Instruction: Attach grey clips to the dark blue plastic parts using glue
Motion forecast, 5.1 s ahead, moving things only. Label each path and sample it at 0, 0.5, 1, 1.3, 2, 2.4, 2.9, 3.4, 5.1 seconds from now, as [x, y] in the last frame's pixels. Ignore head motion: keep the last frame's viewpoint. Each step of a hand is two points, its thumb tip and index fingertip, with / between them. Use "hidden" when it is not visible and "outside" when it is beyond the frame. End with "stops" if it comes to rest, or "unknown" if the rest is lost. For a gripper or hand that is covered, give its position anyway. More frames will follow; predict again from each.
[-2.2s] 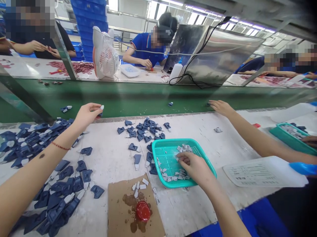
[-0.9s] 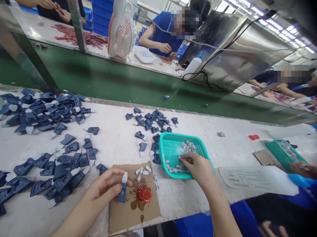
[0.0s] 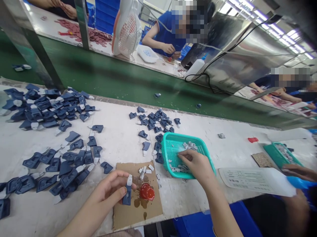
dark blue plastic part: [128, 192] [130, 192] [127, 192] [129, 198] [134, 198] [132, 196] [133, 198] [129, 187] hidden
small grey clip: hidden [178, 155] [162, 188] [149, 193] [146, 197] [138, 199] [138, 201] [133, 188] hidden
left hand: [130, 183]/[130, 178] [131, 185]/[130, 180] [129, 191]/[128, 189] [129, 197]/[131, 193] [133, 200]/[134, 195] [134, 199]/[133, 194] [133, 200]/[133, 193] [134, 189]/[133, 183] [102, 75]/[98, 71]
right hand: [180, 154]/[179, 157] [179, 156]/[178, 156] [168, 189]/[166, 190] [156, 194]/[151, 198] [150, 198]/[148, 201] [142, 199]/[139, 204] [144, 193]/[139, 186] [137, 178]/[131, 171] unknown

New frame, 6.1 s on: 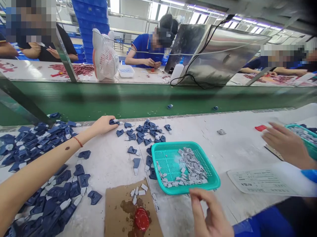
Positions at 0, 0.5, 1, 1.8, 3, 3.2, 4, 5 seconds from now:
dark blue plastic part: [114, 122] [89, 139] [94, 193] [96, 224] outside [107, 236] [102, 236] [89, 229]
small grey clip: hidden hidden hidden [168, 183] [136, 218] [135, 222] [122, 228] [112, 217]
left hand: [119, 125]/[116, 124] [111, 128]/[110, 134] [111, 177]/[114, 183] [106, 215]/[109, 207] [114, 236]/[116, 227] [118, 235]/[116, 227] [118, 232]/[116, 229] [114, 217]/[109, 211]
right hand: [192, 189]/[189, 185] [186, 171]/[180, 173] [183, 170]/[184, 175] [169, 185]/[171, 187] [142, 217]/[139, 225] [138, 220]/[139, 226] [126, 227]/[123, 234] [110, 202]/[107, 196]

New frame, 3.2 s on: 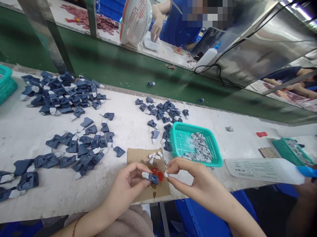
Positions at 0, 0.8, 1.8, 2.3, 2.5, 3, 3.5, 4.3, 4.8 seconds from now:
dark blue plastic part: [151, 178] [151, 176] [158, 164] [123, 83] [101, 69] [99, 66] [96, 60] stops
dark blue plastic part: [151, 84] [151, 84] [151, 84] [151, 84] [151, 84] [141, 57] [188, 53] [149, 142] [143, 156]
small grey clip: [166, 174] [156, 176] [158, 165] hidden hidden hidden hidden hidden hidden
left hand: [151, 180]/[150, 175] [152, 179]/[152, 175] [160, 166]/[154, 161] [125, 82]/[124, 79] [109, 64]/[105, 63] [115, 73]/[114, 72] [141, 78]/[137, 76] [147, 138]/[142, 136] [146, 151]/[142, 147]
right hand: [169, 174]/[170, 178] [160, 176]/[158, 180] [160, 154]/[146, 151] unknown

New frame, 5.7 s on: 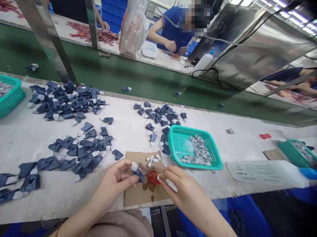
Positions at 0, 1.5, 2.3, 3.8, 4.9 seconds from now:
dark blue plastic part: [138, 173] [140, 171] hidden [114, 60] [114, 60]
dark blue plastic part: [127, 89] [127, 89] hidden [127, 95] [134, 164]
dark blue plastic part: [178, 93] [178, 93] [178, 93] [151, 91] hidden
small grey clip: [158, 177] [146, 174] hidden hidden hidden
left hand: [142, 174]/[137, 169] [144, 175]/[141, 169] [102, 77]/[100, 72] [133, 93]/[131, 94] [138, 160]/[136, 159]
right hand: [162, 177]/[161, 183] [155, 163]/[146, 163] [133, 95]/[134, 95] [143, 96]/[143, 94] [197, 155]/[192, 155]

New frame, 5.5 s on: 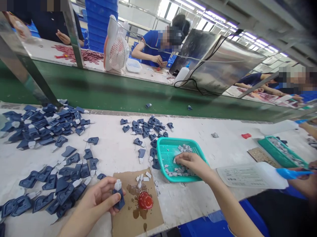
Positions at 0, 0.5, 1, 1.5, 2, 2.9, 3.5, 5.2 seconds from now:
dark blue plastic part: [118, 196] [122, 198] [119, 196] [124, 207] [124, 208] [123, 208] [124, 209] hidden
small grey clip: [175, 160] [174, 160] [173, 166] [147, 199] [146, 200] [133, 205] [135, 209] hidden
left hand: [123, 190]/[122, 187] [126, 191]/[125, 188] [122, 194]/[120, 191] [127, 206]/[128, 201] [128, 206]/[129, 203] [130, 207]/[129, 201] [131, 206]/[129, 200] [84, 92]/[79, 87]
right hand: [176, 158]/[175, 161] [177, 161]/[173, 162] [174, 167]/[174, 168] [152, 200]/[151, 208] [152, 200]/[150, 208] [136, 206]/[135, 214] [141, 190]/[130, 185] unknown

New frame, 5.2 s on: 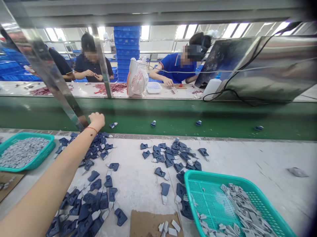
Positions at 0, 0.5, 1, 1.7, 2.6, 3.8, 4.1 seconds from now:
dark blue plastic part: [154, 123] [154, 123] [150, 123] [149, 156] outside outside outside
small grey clip: hidden hidden hidden hidden [218, 213] outside outside
left hand: [109, 120]/[106, 117] [127, 117]/[124, 114] [147, 125]/[144, 123] [149, 146]/[145, 148] [141, 208]/[149, 217] outside outside

